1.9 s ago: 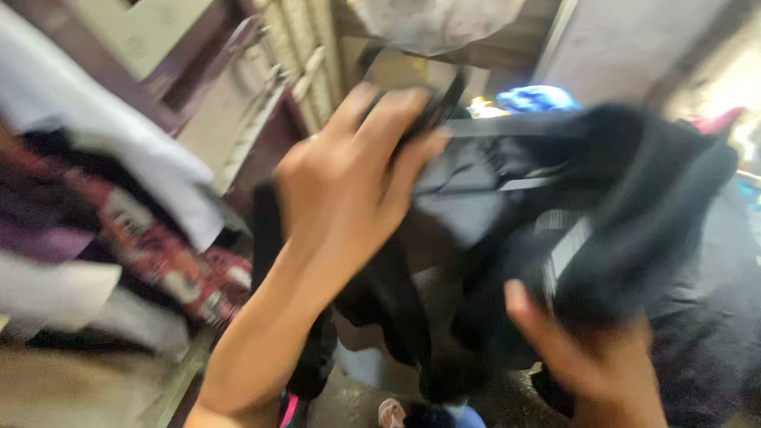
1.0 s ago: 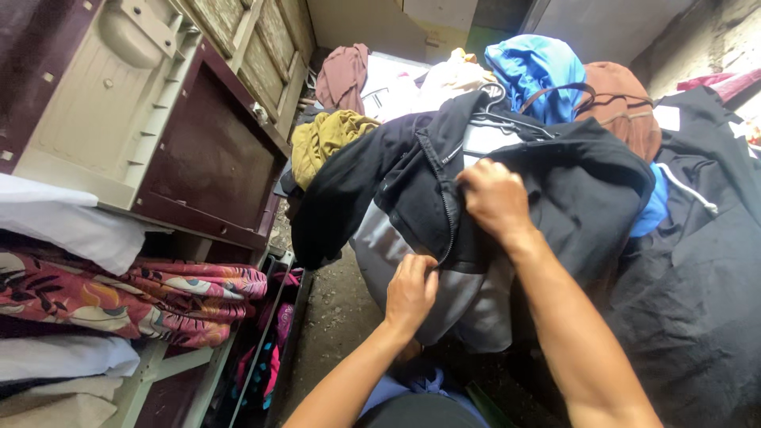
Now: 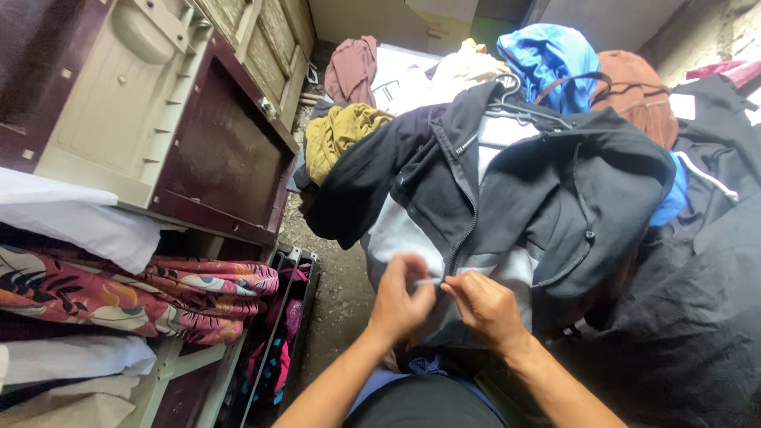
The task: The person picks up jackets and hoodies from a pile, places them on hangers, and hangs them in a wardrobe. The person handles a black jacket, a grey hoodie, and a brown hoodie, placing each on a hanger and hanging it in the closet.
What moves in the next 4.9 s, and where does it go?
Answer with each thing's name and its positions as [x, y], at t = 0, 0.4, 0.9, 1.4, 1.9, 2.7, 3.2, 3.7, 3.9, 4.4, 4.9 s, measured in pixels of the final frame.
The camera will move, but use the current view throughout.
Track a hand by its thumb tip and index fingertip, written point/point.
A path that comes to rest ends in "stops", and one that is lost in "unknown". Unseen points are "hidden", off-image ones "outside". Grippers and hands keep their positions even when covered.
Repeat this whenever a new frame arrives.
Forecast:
black and grey zip jacket: [482, 214] [479, 206] [489, 207] [504, 198] [279, 410] hidden hidden outside outside outside outside
black plastic hanger: [514, 109] [514, 109] [538, 115] [526, 86] [191, 300] hidden hidden hidden outside outside outside
white shirt: [71, 220] [71, 220] [71, 220] [71, 220] [71, 220] [71, 220] [71, 220] [71, 220] [71, 220] [71, 220] outside
left hand: [431, 278]/[426, 262] [445, 301]/[432, 296] [448, 264]/[436, 261] [402, 128]/[380, 103] outside/[6, 412] unknown
right hand: [444, 290]/[451, 283] [494, 188]/[504, 195] [562, 108]/[572, 107] [594, 103]/[599, 98] [327, 244]/[291, 240] unknown

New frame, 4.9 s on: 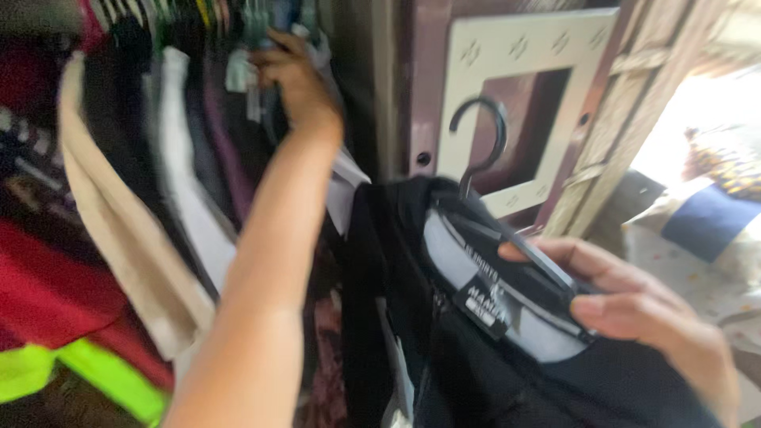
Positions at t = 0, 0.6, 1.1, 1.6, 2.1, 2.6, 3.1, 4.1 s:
black and grey zip jacket: [499, 363] [529, 261] [424, 186] [412, 216] outside stops
black plastic hanger: [476, 214] [584, 74] outside [457, 10] hidden hidden hidden hidden
white shirt: [342, 184] [339, 181] [355, 191] [360, 225] outside stops
left hand: [291, 71]/[278, 31] [263, 19]/outside [345, 122]/[337, 97] [389, 150]/[392, 118] [620, 349]/[628, 291] outside outside outside
right hand: [580, 307]/[518, 252] [602, 184]/[562, 138] [452, 17]/[459, 6] [442, 109]/[452, 79] [676, 344]/[708, 317] outside outside unknown

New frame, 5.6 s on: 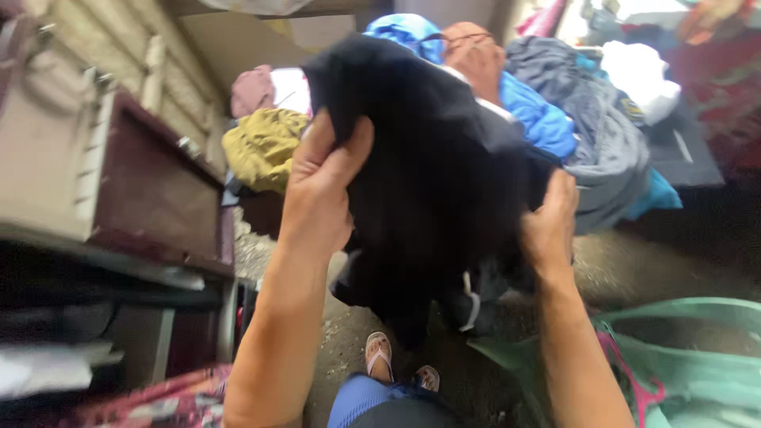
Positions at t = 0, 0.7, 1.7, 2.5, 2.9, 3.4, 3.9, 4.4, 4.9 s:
black hooded jacket with white drawstrings: [428, 190] [409, 214] [452, 282] [446, 314] [513, 342] [469, 184] [422, 169] [378, 174] [378, 174]
left hand: [359, 140]/[358, 100] [361, 179]/[288, 117] [423, 268]/[434, 190] [413, 267]/[413, 253] [424, 256]/[422, 232] [360, 31]/outside [405, 162]/[402, 128] [572, 309]/[603, 290] [575, 377]/[598, 369]
right hand: [512, 189]/[527, 175] [518, 212]/[506, 199] [467, 315]/[463, 294] [496, 315]/[474, 293] [634, 340]/[627, 313] [712, 99]/[745, 68] [484, 189]/[498, 164] [616, 307]/[623, 299] outside

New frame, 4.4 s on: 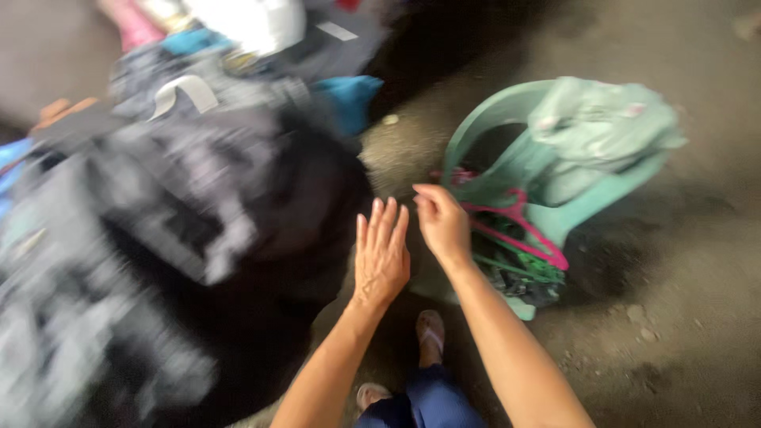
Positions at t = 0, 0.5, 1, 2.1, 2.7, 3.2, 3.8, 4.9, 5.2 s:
black hooded jacket with white drawstrings: [167, 262] [167, 262] [167, 262] [167, 262] [252, 207] [258, 200] [261, 198] [240, 235] [258, 216]
green plastic hanger: [505, 252] [505, 252] [524, 257] [319, 175] outside outside outside outside outside
pink plastic hanger: [514, 232] [514, 232] [529, 249] [472, 252] hidden hidden hidden hidden hidden
left hand: [398, 242]/[398, 207] [465, 250]/[472, 227] [487, 264]/[473, 238] [269, 223]/[261, 237] outside outside outside [78, 250]/[67, 216] [43, 265]/[24, 253]
right hand: [423, 202]/[421, 191] [538, 298]/[554, 259] [544, 296]/[552, 256] [416, 146]/[432, 120] [120, 124]/[141, 110] [16, 130]/[41, 115] [7, 187]/[29, 168] [3, 109]/[18, 89] [44, 235]/[23, 212]

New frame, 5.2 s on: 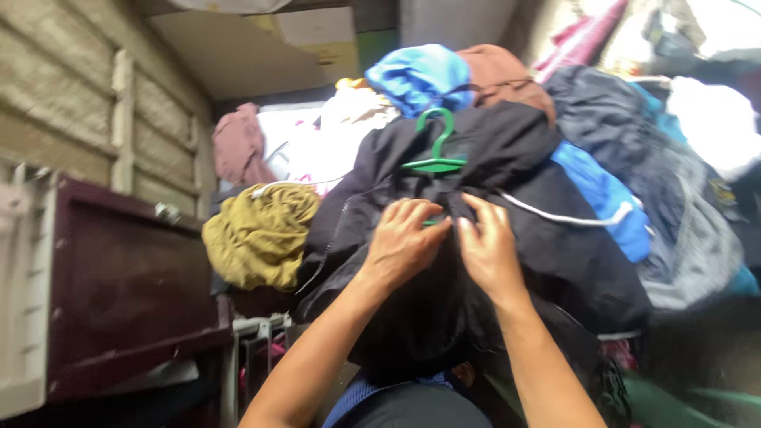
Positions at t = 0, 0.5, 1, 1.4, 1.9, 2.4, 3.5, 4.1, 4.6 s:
black hooded jacket with white drawstrings: [464, 250] [450, 253] [447, 268] [461, 261] [465, 254] [467, 248] [461, 252] [451, 258] [467, 254]
left hand: [431, 229]/[438, 215] [339, 258]/[319, 247] [401, 237]/[396, 227] [375, 252]/[376, 235] [452, 273]/[443, 224] [437, 248]/[426, 222] [438, 231]/[418, 225] [477, 243]/[457, 227] [442, 239]/[450, 225]
right hand: [460, 217]/[465, 191] [441, 236]/[447, 206] [437, 238]/[440, 208] [429, 236]/[444, 223] [452, 210]/[464, 184] [484, 224]/[486, 200] [497, 209]/[523, 195] [595, 162]/[549, 139] [468, 269]/[480, 252]

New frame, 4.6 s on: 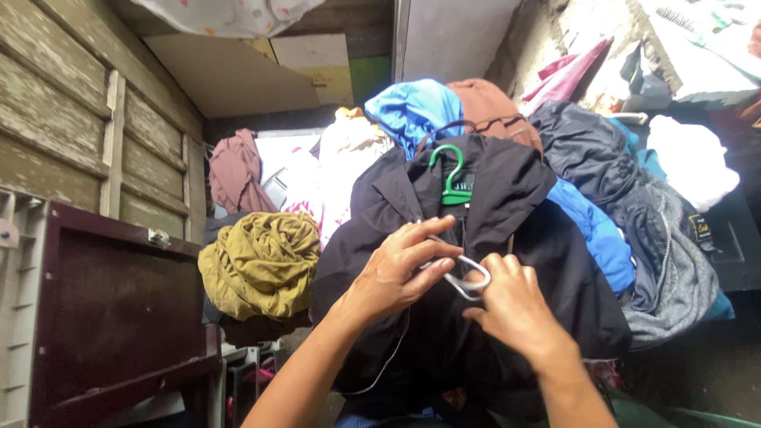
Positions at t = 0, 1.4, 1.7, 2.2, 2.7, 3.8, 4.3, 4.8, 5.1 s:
black hooded jacket with white drawstrings: [470, 279] [461, 275] [463, 286] [468, 297] [456, 282] [459, 286] outside outside outside
green plastic hanger: [455, 200] [455, 200] [455, 200] [455, 200] [455, 200] [448, 202] outside hidden hidden
left hand: [446, 266]/[454, 251] [435, 184]/[427, 188] [450, 232]/[439, 225] [417, 190]/[443, 218] [338, 191]/[349, 196] [435, 223]/[396, 176] [208, 344]/[147, 355] unknown
right hand: [470, 294]/[481, 277] [455, 223]/[451, 230] [478, 186]/[471, 180] [448, 240]/[430, 225] [599, 224]/[583, 226] [452, 209]/[456, 189] [405, 357]/[422, 217] outside outside

